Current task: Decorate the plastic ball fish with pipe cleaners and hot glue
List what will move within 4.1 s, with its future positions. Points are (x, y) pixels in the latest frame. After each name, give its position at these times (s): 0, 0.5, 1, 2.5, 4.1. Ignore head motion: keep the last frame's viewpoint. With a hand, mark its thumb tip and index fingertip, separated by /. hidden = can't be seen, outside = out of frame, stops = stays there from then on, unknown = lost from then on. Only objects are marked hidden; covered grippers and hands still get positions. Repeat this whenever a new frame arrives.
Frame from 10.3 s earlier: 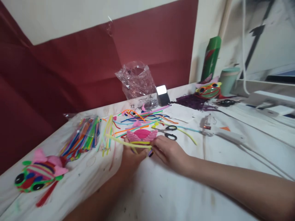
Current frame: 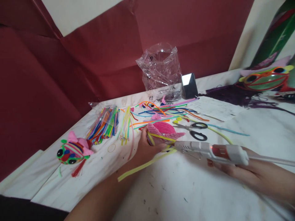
yellow pipe cleaner: (147, 164) (146, 157) (147, 163) (147, 157) (147, 157)
right hand: (221, 163)/(208, 163) (213, 156)/(212, 166) stops

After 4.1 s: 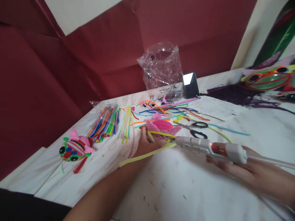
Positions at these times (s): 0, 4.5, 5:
yellow pipe cleaner: (147, 155) (168, 170) (150, 151)

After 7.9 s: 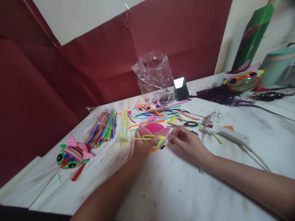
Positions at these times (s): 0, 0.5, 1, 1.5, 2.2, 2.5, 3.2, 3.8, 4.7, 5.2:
plastic ball fish with pink fins: (155, 135) (157, 136) (154, 134) (156, 134) (159, 136) (158, 137) (158, 137) (156, 135) (160, 137) (161, 138)
yellow pipe cleaner: (143, 139) (143, 140) (142, 138) (142, 141) (144, 149) (145, 141) (145, 141) (144, 138) (147, 145) (148, 142)
left hand: (158, 138)/(147, 130) (163, 141)/(150, 128) (158, 136)/(148, 128) (161, 139)/(147, 127) (168, 145)/(152, 126) (167, 143)/(153, 126) (165, 142)/(153, 127) (161, 137)/(155, 129) (166, 145)/(153, 130) (167, 145)/(155, 131)
right hand: (169, 137)/(171, 137) (167, 141)/(171, 138) (167, 137)/(170, 134) (167, 138)/(169, 132) (167, 142)/(169, 134) (167, 142)/(169, 133) (168, 141)/(170, 134) (167, 138)/(167, 131) (166, 141)/(166, 131) (167, 143)/(167, 130)

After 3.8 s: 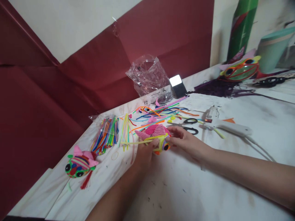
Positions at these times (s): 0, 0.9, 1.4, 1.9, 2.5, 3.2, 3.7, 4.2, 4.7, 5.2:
plastic ball fish with pink fins: (155, 138) (159, 139) (160, 139) (160, 140) (161, 139) (161, 139) (161, 139) (163, 139) (163, 139) (158, 137)
yellow pipe cleaner: (143, 142) (147, 148) (148, 144) (148, 148) (149, 147) (149, 144) (149, 144) (151, 144) (153, 142) (150, 139)
left hand: (159, 138)/(154, 131) (165, 146)/(153, 132) (166, 146)/(154, 132) (167, 146)/(154, 133) (167, 146)/(153, 132) (166, 144)/(153, 133) (165, 143)/(153, 132) (160, 140)/(154, 133) (160, 141)/(152, 131) (153, 138)/(152, 129)
right hand: (165, 139)/(165, 132) (165, 142)/(165, 132) (166, 144)/(166, 131) (167, 144)/(165, 131) (167, 142)/(164, 130) (166, 141)/(164, 130) unknown

